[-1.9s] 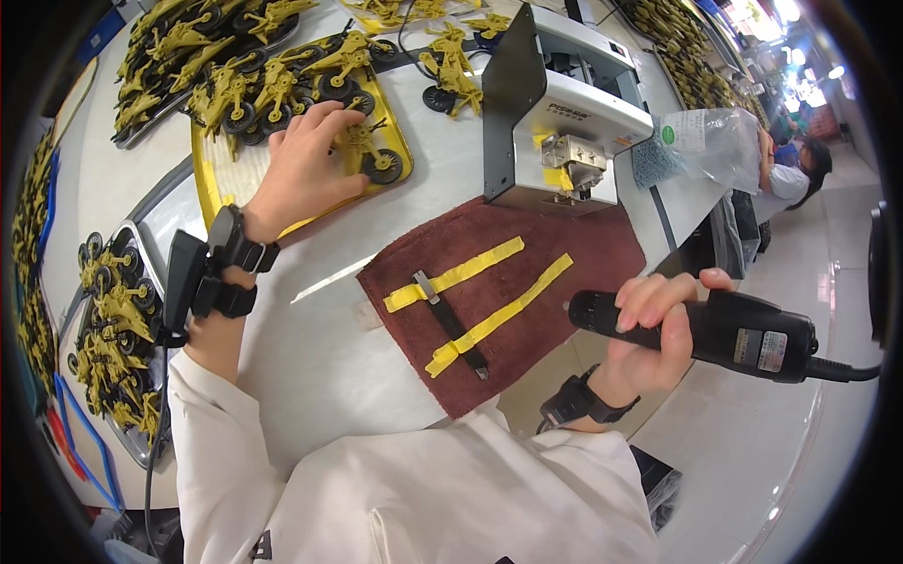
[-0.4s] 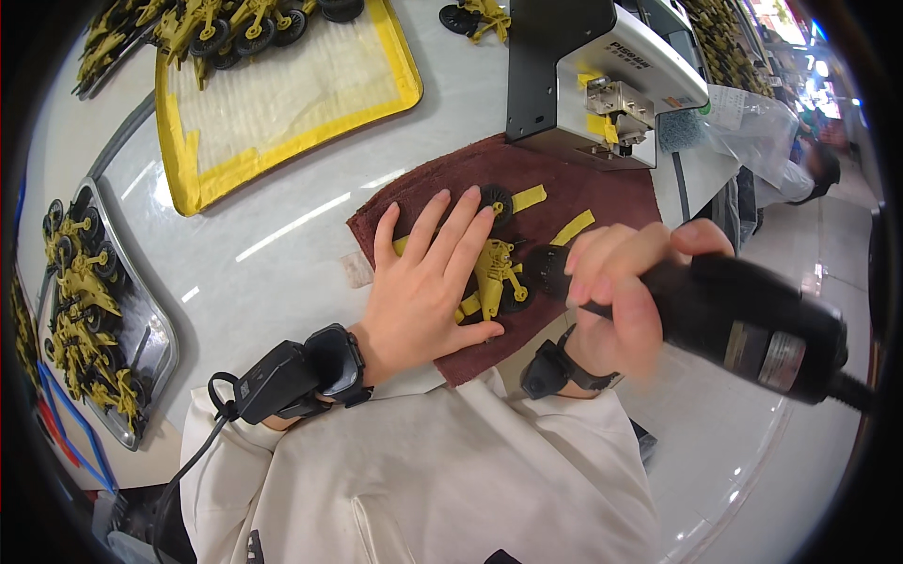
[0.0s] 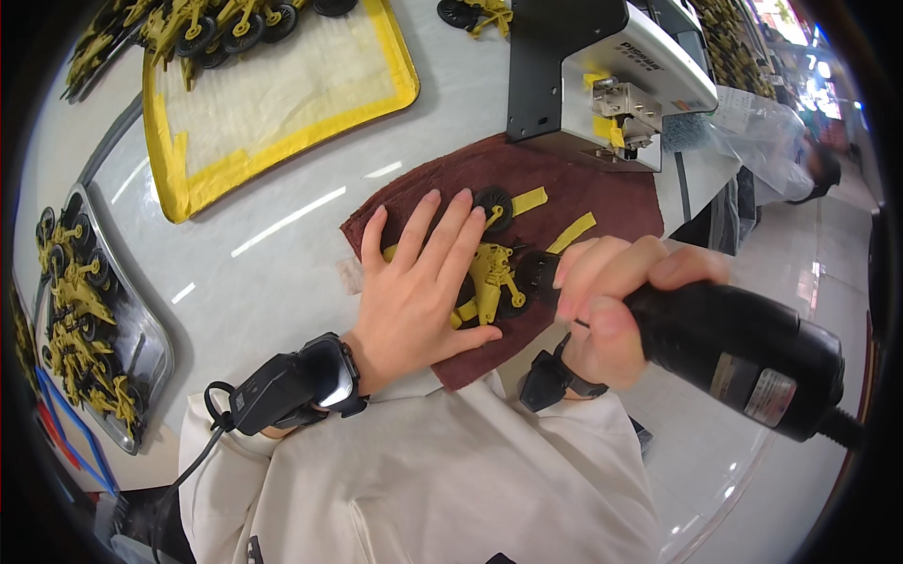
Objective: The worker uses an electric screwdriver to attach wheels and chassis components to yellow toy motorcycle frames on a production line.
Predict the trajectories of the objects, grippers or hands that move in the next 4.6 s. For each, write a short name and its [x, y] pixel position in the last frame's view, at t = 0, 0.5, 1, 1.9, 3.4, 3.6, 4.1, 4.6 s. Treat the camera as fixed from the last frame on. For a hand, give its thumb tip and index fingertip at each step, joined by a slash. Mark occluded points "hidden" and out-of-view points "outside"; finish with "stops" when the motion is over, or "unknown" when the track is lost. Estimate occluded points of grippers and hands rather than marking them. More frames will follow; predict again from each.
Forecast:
black electric screwdriver: [691, 336] [779, 182] [661, 383] [782, 178] [681, 222] [695, 275] [773, 247] [669, 405]
right hand: [618, 309]/[679, 253] [769, 128]/[800, 108] [592, 377]/[696, 296] [777, 119]/[797, 103] [626, 193]/[673, 130] [640, 234]/[726, 175] [742, 203]/[798, 180] [620, 390]/[710, 361]

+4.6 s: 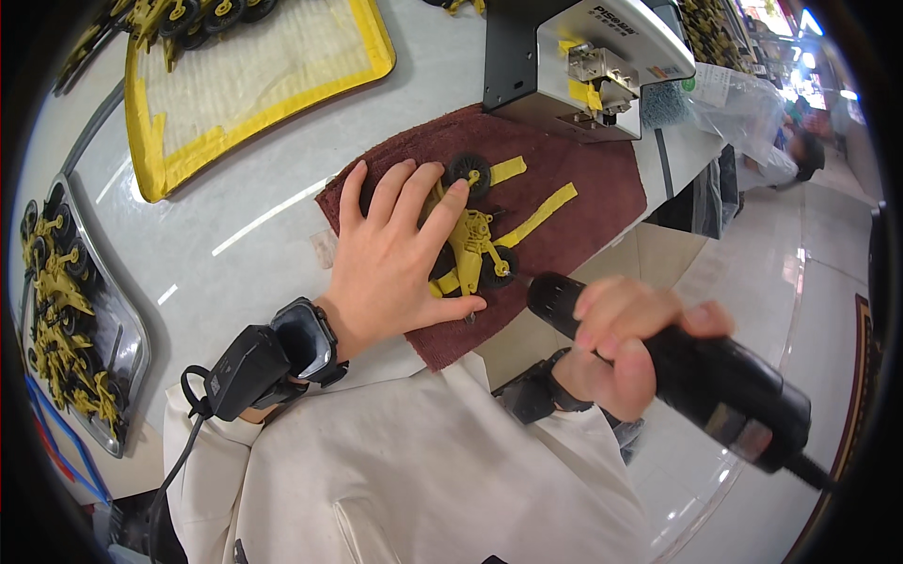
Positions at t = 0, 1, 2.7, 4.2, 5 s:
black electric screwdriver: [670, 364] [764, 131] [679, 244] [710, 341] [667, 296]
right hand: [615, 351]/[710, 314] [840, 250]/[786, 73] [727, 283]/[695, 187] [751, 454]/[778, 263] [711, 434]/[674, 221]

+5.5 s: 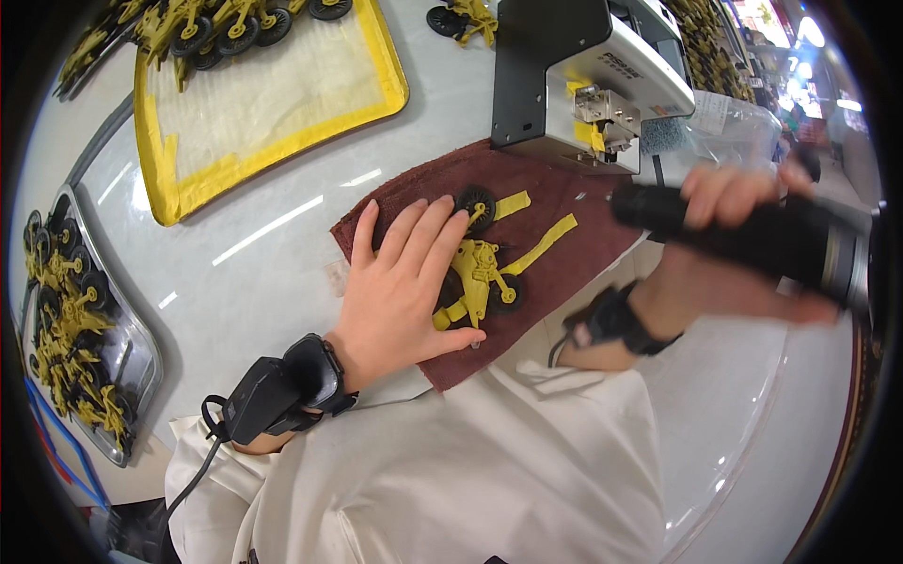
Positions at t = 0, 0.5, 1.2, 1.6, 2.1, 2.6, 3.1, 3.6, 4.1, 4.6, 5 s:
black electric screwdriver: [741, 233] [671, 249] [757, 220] [703, 306] [634, 333] [637, 339] [736, 320] [706, 313] [745, 185] [671, 379] [661, 367]
left hand: [474, 332]/[463, 217] [467, 329]/[469, 223] [467, 332]/[464, 224] outside unknown
right hand: [812, 366]/[789, 164] [747, 373]/[702, 155] [816, 376]/[818, 179] [764, 416]/[760, 242] [705, 439]/[699, 232] [705, 432]/[689, 241] [782, 466]/[825, 309] [758, 415]/[756, 249] [820, 308]/[777, 135] [710, 473]/[713, 335] [697, 452]/[685, 319]

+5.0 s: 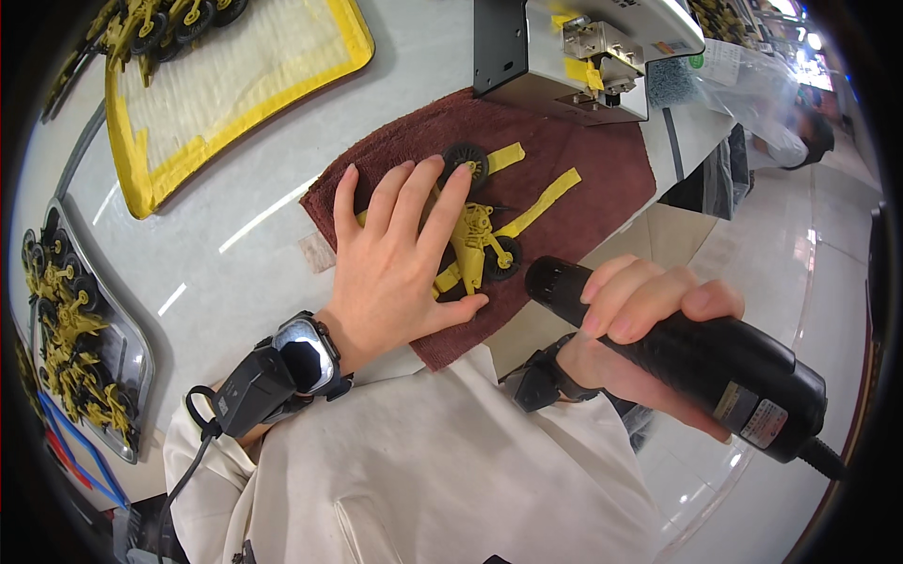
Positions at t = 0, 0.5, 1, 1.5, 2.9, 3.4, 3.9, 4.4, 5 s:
black electric screwdriver: [680, 352] [783, 204] [683, 408] [636, 421] outside outside [620, 540] [797, 256] [790, 81]
yellow toy motorcycle: [466, 226] [463, 230] [467, 225] [471, 223] [62, 306] [77, 289] stops
yellow toy motorcycle: hidden hidden hidden hidden hidden hidden [124, 25] [451, 220] [457, 229]
left hand: [465, 297]/[466, 173] [470, 298]/[466, 174] [464, 291]/[463, 170] [467, 292]/[469, 177] [48, 333]/[31, 315] unknown

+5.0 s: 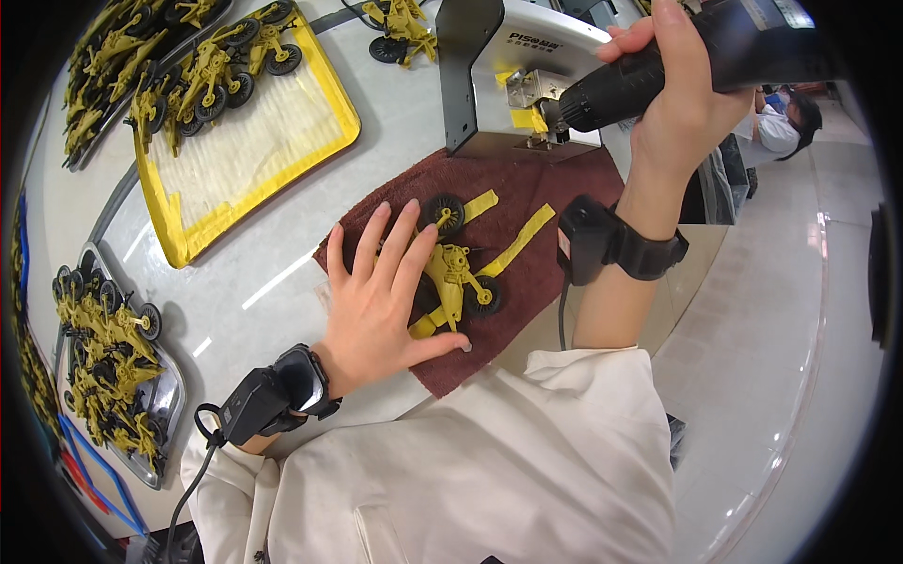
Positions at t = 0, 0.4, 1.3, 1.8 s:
black electric screwdriver: [691, 63] [697, 241] [591, 236] [703, 100]
left hand: [461, 337]/[427, 228] [458, 329]/[432, 234] [454, 334]/[454, 284] [455, 336]/[458, 283]
right hand: [676, 18]/outside [742, 244]/[727, 126] [571, 255]/[570, 151] [768, 59]/[732, 16]

